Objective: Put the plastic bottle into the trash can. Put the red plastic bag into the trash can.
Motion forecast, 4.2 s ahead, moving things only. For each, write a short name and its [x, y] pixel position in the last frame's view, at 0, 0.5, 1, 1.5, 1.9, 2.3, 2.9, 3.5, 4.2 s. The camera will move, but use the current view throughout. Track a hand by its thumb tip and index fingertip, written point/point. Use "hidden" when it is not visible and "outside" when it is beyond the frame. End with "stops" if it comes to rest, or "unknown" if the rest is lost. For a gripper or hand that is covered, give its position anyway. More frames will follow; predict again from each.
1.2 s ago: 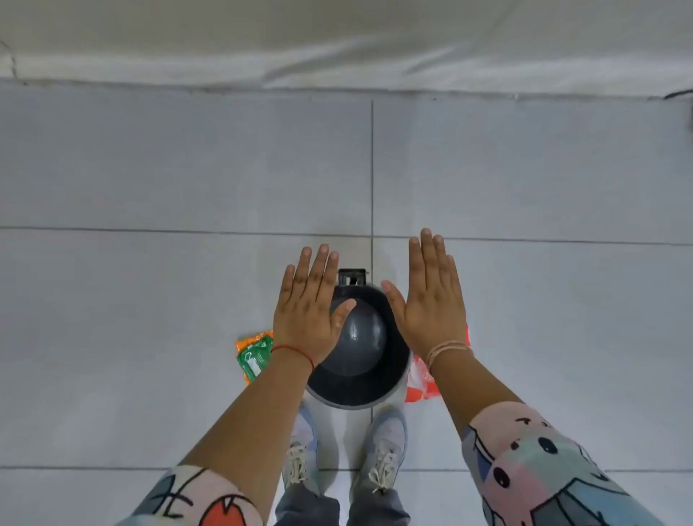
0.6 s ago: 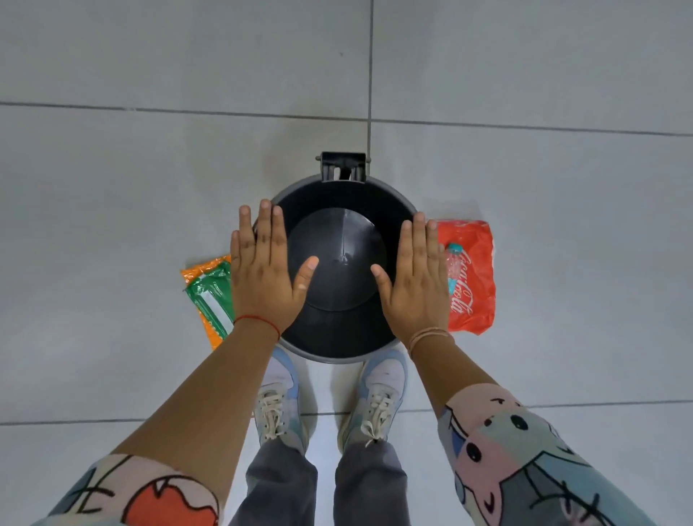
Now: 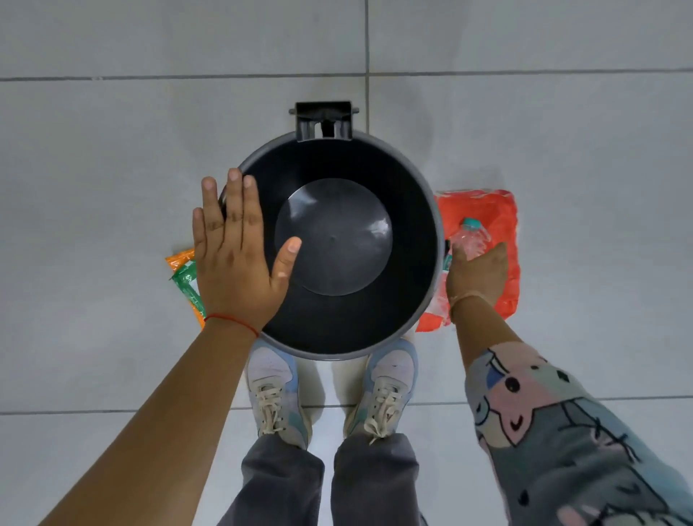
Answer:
clear plastic bottle with teal cap: [457, 256] [461, 256] [348, 235] [331, 258] [331, 258] [331, 258] [331, 258] hidden hidden
red Coca-Cola plastic bag: [493, 231] [493, 231] [493, 231] [493, 231] [493, 231] [482, 263] [380, 237] [345, 241] [312, 256]
left hand: [294, 227]/[244, 176] [297, 230]/[249, 177] [300, 229]/[256, 178] [299, 236]/[257, 180] [307, 234]/[260, 179] [305, 233]/[260, 177] [262, 224]/[243, 175] [276, 227]/[252, 180] [198, 232]/[174, 190]
right hand: [463, 239]/[509, 241] [447, 262]/[478, 255] [348, 255]/[369, 219] [377, 207]/[388, 183] [428, 279]/[461, 255] [439, 287]/[450, 263] [345, 281]/[355, 222] [303, 247]/[326, 225] [403, 233]/[448, 188]

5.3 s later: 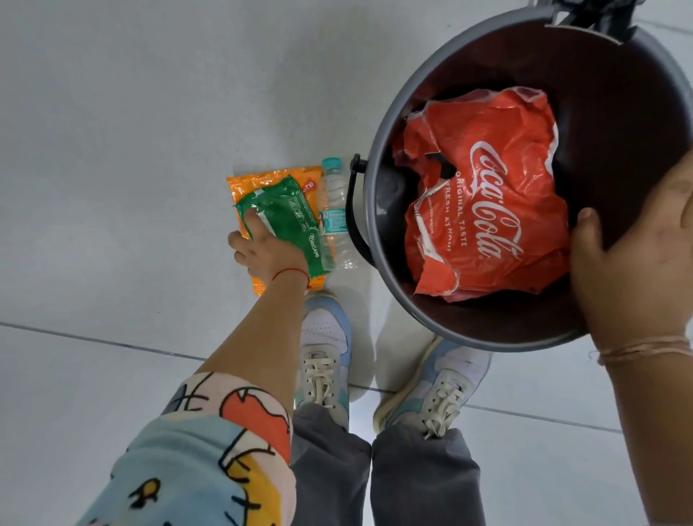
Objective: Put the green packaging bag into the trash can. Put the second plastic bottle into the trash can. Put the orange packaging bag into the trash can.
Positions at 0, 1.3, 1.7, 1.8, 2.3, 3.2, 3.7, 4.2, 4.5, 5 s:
green packaging bag: [288, 226] [463, 198] [469, 203] [469, 203] [469, 203] [469, 203] [469, 203] [469, 203] [469, 203] hidden
clear plastic bottle with teal cap: [337, 215] [337, 215] [337, 215] [337, 215] [320, 197] [474, 179] [504, 210] stops
orange Bites snack bag: [271, 187] [271, 187] [271, 187] [271, 187] [271, 187] [271, 187] [271, 187] [283, 239] [245, 208] [514, 190]
left hand: [281, 251]/[250, 212] [465, 197]/[466, 158] [310, 192]/[284, 179] [331, 209]/[301, 189] [322, 211]/[312, 205] [499, 197]/[459, 182] [258, 180]/[208, 174] [272, 235]/[237, 233] [234, 213]/[180, 199] [493, 180]/[439, 89]
right hand: [599, 209]/outside [639, 187]/outside [633, 185]/outside [630, 184]/outside [621, 193]/outside [642, 188]/outside [627, 184]/outside [580, 216]/[642, 183] [620, 187]/outside [643, 189]/outside

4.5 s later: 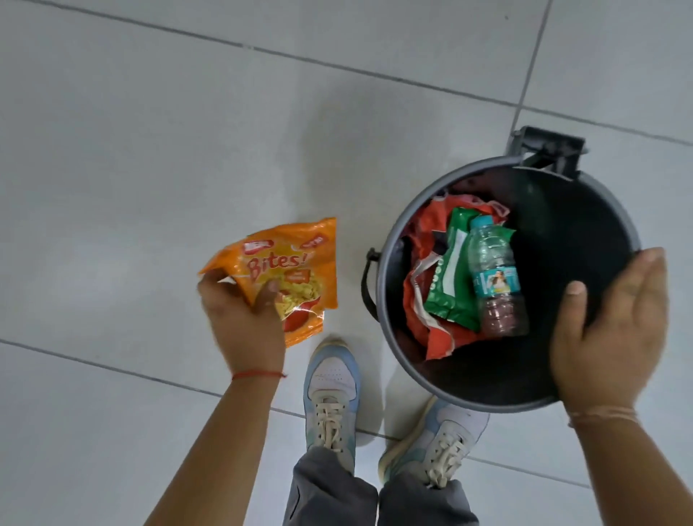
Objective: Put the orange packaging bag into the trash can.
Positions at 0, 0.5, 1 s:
orange Bites snack bag: [281, 277] [499, 281] [506, 292]
left hand: [272, 281]/[232, 269] [481, 271]/[437, 207] [496, 278]/[454, 230]
right hand: [585, 281]/[655, 254] [602, 286]/[642, 253] [583, 285]/[644, 246]

